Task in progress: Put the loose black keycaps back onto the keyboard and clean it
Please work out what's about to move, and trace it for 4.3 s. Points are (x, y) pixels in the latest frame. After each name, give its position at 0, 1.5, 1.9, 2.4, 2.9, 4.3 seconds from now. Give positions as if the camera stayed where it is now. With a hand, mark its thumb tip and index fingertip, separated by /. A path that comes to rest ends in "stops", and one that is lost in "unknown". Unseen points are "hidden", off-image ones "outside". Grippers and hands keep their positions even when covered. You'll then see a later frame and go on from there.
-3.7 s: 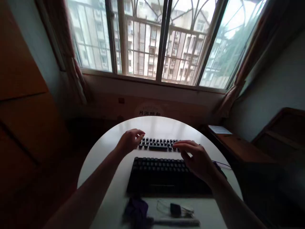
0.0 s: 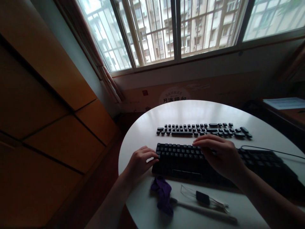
black keycap: (166, 126) (166, 126) (166, 126) (166, 126) (164, 126) (162, 158)
left hand: (158, 160)/(159, 160) (157, 159)/(159, 159) (155, 159)/(158, 160) (153, 160)/(155, 162) (149, 153)/(151, 156) (150, 152)/(150, 154)
right hand: (202, 146)/(195, 149) (201, 146)/(193, 148) (189, 147)/(182, 149) (169, 123)/(168, 123) (166, 126)/(164, 126) (165, 162)/(165, 165)

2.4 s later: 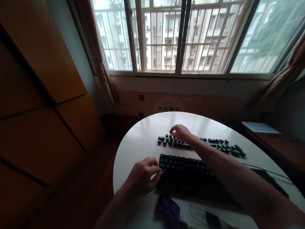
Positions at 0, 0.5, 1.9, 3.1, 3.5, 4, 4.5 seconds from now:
black keycap: (167, 135) (167, 135) (169, 171) hidden hidden hidden hidden
black keycap: (171, 136) (171, 136) (171, 136) (171, 136) (171, 136) (171, 135) (178, 150)
left hand: (160, 173)/(161, 176) (155, 165)/(156, 167) (154, 163)/(154, 165) (163, 155)/(162, 148) (167, 158)/(166, 150) (172, 173)/(171, 155) (171, 168)/(171, 154)
right hand: (172, 133)/(170, 133) (167, 135)/(166, 135) (172, 176)/(172, 180) (179, 140)/(175, 139) (175, 133)/(173, 132) (172, 136)/(170, 135) (179, 150)/(178, 150)

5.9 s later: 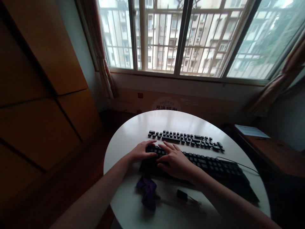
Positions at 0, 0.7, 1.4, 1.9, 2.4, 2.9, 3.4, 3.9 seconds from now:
black keycap: (164, 132) (164, 132) (165, 131) (163, 137) (162, 157) (161, 161) hidden hidden
left hand: (156, 154)/(157, 141) (157, 159)/(160, 145) (159, 160)/(161, 146) (157, 148)/(161, 144) (158, 153)/(161, 144) (162, 159)/(163, 145) stops
right hand: (160, 166)/(157, 164) (171, 130)/(168, 128) (166, 131)/(164, 130) (164, 139)/(163, 138) (164, 162)/(163, 159) (163, 163)/(158, 143) (170, 129)/(168, 129) (168, 132)/(167, 131)

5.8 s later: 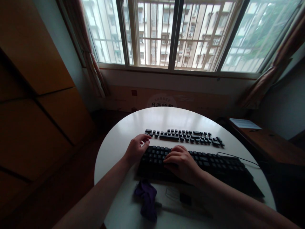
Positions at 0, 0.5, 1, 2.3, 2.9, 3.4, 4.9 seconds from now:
black keycap: (169, 130) (169, 130) (169, 130) (169, 130) (168, 130) (170, 165) hidden
left hand: (149, 141)/(151, 139) (149, 141)/(151, 140) (152, 146)/(156, 143) (152, 155)/(161, 159) (148, 149)/(155, 152) (155, 146)/(162, 145) (169, 160)/(179, 148)
right hand: (165, 166)/(164, 165) (166, 165)/(164, 166) (168, 169)/(165, 167) (171, 129)/(170, 129) (169, 130)/(168, 130) (172, 166)/(169, 167) (184, 135)/(182, 135)

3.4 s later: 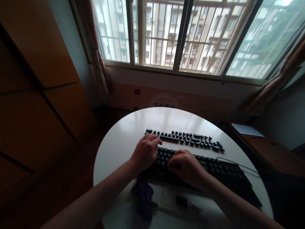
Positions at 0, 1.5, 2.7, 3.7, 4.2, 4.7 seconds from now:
black keycap: (173, 132) (173, 132) (177, 131) (173, 159) (174, 165) hidden
left hand: (155, 145)/(162, 145) (168, 161)/(178, 149) (167, 159)/(173, 149) (170, 161)/(177, 150) (172, 162)/(177, 149) (175, 163)/(179, 149)
right hand: (170, 167)/(167, 167) (184, 137)/(182, 136) (179, 133)/(178, 132) (175, 166)/(173, 168) (179, 174)/(174, 172) (182, 133)/(180, 133)

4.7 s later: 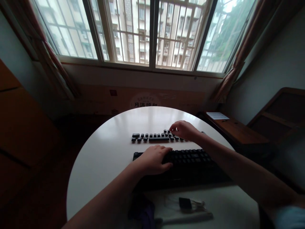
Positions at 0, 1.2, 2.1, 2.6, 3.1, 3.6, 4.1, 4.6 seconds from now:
black keycap: (165, 131) (167, 125) (173, 166) (174, 166) (175, 167) (176, 167) hidden hidden
left hand: (172, 166)/(173, 150) (171, 169)/(174, 153) (167, 162)/(171, 151) (167, 162)/(172, 152) (168, 164)/(173, 152) (174, 165)/(175, 152) (179, 167)/(177, 151) (181, 169)/(180, 152)
right hand: (173, 132)/(170, 132) (168, 126)/(167, 126) (178, 170)/(175, 171) (178, 169)/(176, 173) (178, 169)/(180, 176) (186, 173)/(178, 177) (177, 129)/(174, 129) (171, 131)/(169, 131)

